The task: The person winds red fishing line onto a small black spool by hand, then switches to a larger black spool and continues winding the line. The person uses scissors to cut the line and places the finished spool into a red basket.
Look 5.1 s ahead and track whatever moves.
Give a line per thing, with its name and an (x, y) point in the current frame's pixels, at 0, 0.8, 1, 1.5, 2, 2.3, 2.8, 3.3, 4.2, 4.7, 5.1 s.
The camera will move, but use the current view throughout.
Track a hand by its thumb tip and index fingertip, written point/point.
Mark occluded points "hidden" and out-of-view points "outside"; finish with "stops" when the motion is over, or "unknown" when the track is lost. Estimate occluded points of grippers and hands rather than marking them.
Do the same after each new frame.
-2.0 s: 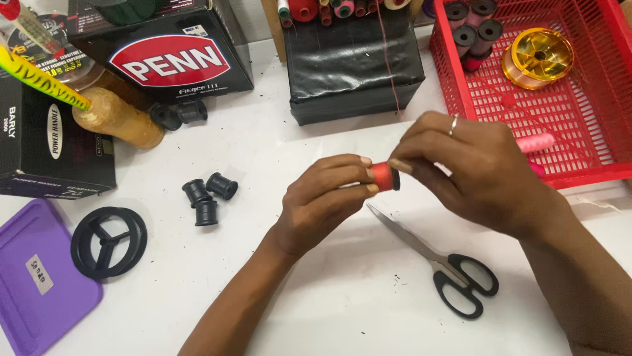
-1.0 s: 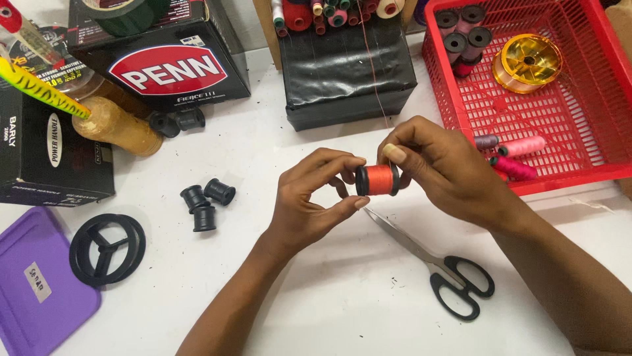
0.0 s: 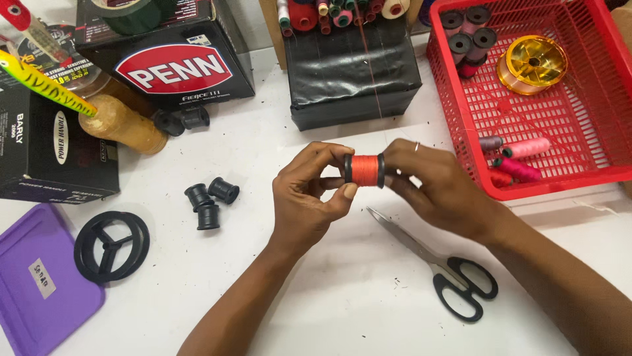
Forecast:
small black spool with red line: (364, 170) (369, 165) (373, 169) (370, 165) (374, 179) (371, 165) (369, 170) (383, 180) (368, 163) (379, 174) (389, 181)
left hand: (351, 185)/(352, 157) (358, 181)/(356, 160) (362, 186)/(362, 165) (362, 178)/(356, 149) (365, 192)/(367, 171) (360, 181)/(362, 160) (362, 184)/(354, 154) (372, 194)/(371, 170) (362, 178)/(352, 148) (368, 184)/(373, 168) (378, 192)/(378, 168)
right hand: (386, 178)/(384, 175) (384, 203)/(382, 201) (393, 173)/(401, 167) (386, 203)/(384, 204) (385, 168)/(380, 170) (387, 199)/(391, 198) (385, 182)/(383, 181) (387, 142)/(391, 140) (380, 204)/(378, 204) (386, 180)/(383, 174) (383, 149)/(391, 151)

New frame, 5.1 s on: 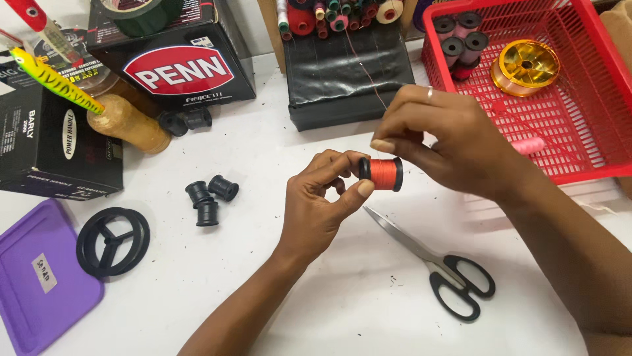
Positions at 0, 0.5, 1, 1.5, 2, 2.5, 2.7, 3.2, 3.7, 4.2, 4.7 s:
small black spool with red line: (381, 174) (372, 162) (372, 161) (384, 171) (389, 174) (375, 160) (384, 170) (368, 154) (380, 171) (382, 171) (373, 169)
left hand: (370, 183)/(371, 162) (360, 171)/(364, 158) (358, 168)/(364, 153) (368, 178)/(377, 166) (374, 179)/(378, 163) (359, 168)/(362, 146) (372, 178)/(376, 161) (355, 167)/(355, 142) (366, 184)/(366, 152) (364, 182)/(369, 153) (352, 178)/(350, 157)
right hand: (375, 142)/(382, 143) (382, 191)/(383, 185) (377, 201)/(376, 195) (380, 154)/(378, 154) (386, 149)/(390, 149) (379, 207)/(387, 211) (385, 153)/(384, 155) (375, 188)/(379, 192) (376, 150)/(372, 148) (382, 147)/(382, 149) (385, 212)/(384, 206)

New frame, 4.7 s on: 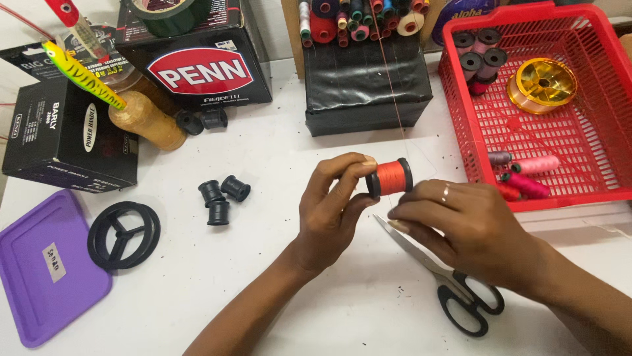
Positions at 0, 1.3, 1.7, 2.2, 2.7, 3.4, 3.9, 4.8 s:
small black spool with red line: (390, 178) (388, 183) (387, 169) (382, 167) (395, 179) (398, 178) (389, 169) (406, 186)
left hand: (368, 186)/(368, 165) (379, 201)/(375, 164) (380, 188)/(372, 157) (373, 184)/(369, 158) (385, 192)/(382, 166) (387, 191)/(388, 173) (381, 182)/(380, 159) (393, 200)/(392, 168)
right hand: (399, 222)/(398, 216) (400, 173)/(384, 173) (406, 186)/(415, 181) (388, 194)/(391, 184) (392, 147)/(398, 148) (399, 145)/(405, 149) (408, 206)/(410, 204) (397, 150)/(401, 150)

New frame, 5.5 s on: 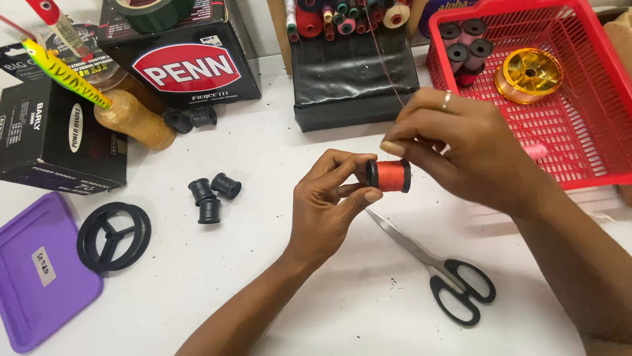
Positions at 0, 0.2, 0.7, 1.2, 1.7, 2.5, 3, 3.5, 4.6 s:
small black spool with red line: (389, 176) (383, 171) (387, 173) (375, 157) (395, 181) (393, 181) (397, 188) (380, 159) (393, 174)
left hand: (377, 189)/(374, 157) (372, 186)/(369, 153) (381, 187)/(371, 153) (367, 178)/(352, 138) (378, 196)/(375, 164) (378, 196)/(371, 162) (384, 206)/(373, 169) (375, 180)/(364, 149) (378, 184)/(382, 162)
right hand: (388, 145)/(389, 142) (385, 164)/(378, 164) (382, 158)/(392, 157) (379, 193)/(380, 190) (381, 143)/(381, 145) (385, 164)/(383, 161) (380, 164)/(381, 159) (391, 198)/(398, 196) (385, 141)/(387, 143)

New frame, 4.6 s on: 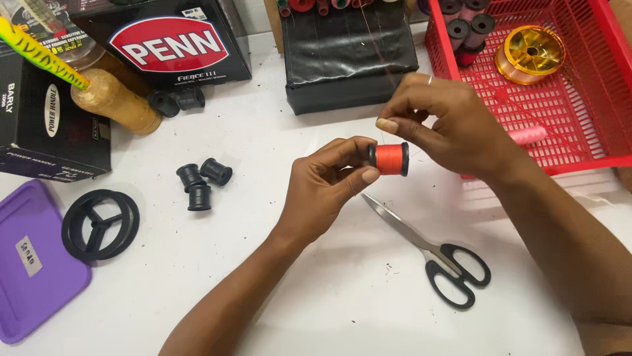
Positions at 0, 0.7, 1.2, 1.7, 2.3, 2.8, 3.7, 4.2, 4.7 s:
small black spool with red line: (389, 159) (367, 151) (356, 147) (363, 144) (362, 150) (372, 152) (359, 129) (358, 132) (376, 156)
left hand: (374, 170)/(378, 146) (365, 166)/(360, 137) (334, 129)/(354, 117) (309, 126)/(342, 108) (346, 137)/(345, 116) (362, 163)/(358, 129) (348, 145)/(343, 118) (350, 149)/(347, 118) (363, 171)/(364, 142)
right hand: (380, 124)/(383, 126) (372, 132)/(376, 135) (368, 133)/(360, 140) (364, 127)/(356, 131) (377, 135)/(371, 135) (382, 139)/(382, 142) (361, 173)/(363, 168) (375, 142)/(371, 139) (380, 132)/(375, 136)

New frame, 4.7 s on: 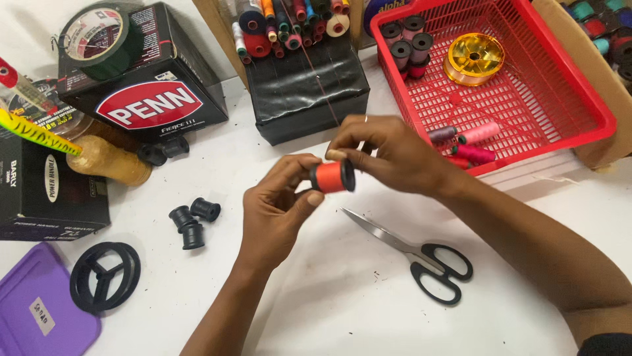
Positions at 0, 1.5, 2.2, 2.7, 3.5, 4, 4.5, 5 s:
small black spool with red line: (332, 177) (338, 206) (319, 213) (307, 211) (317, 214) (319, 213) (371, 214) (441, 180)
black-handled scissors: (413, 253) (413, 253) (409, 251) (429, 237) (418, 235) (416, 235) (403, 245) (414, 240)
left hand: (320, 192)/(321, 166) (328, 219)/(333, 192) (319, 221)/(316, 197) (308, 221)/(302, 197) (318, 225)/(310, 201) (319, 224)/(301, 196) (378, 231)/(360, 187) (464, 213)/(424, 134)
right hand: (332, 156)/(330, 159) (341, 177)/(337, 176) (430, 276)/(440, 256) (442, 268)/(444, 264) (424, 261)/(436, 259) (433, 263)/(448, 245) (422, 276)/(435, 259) (442, 202)/(436, 156)

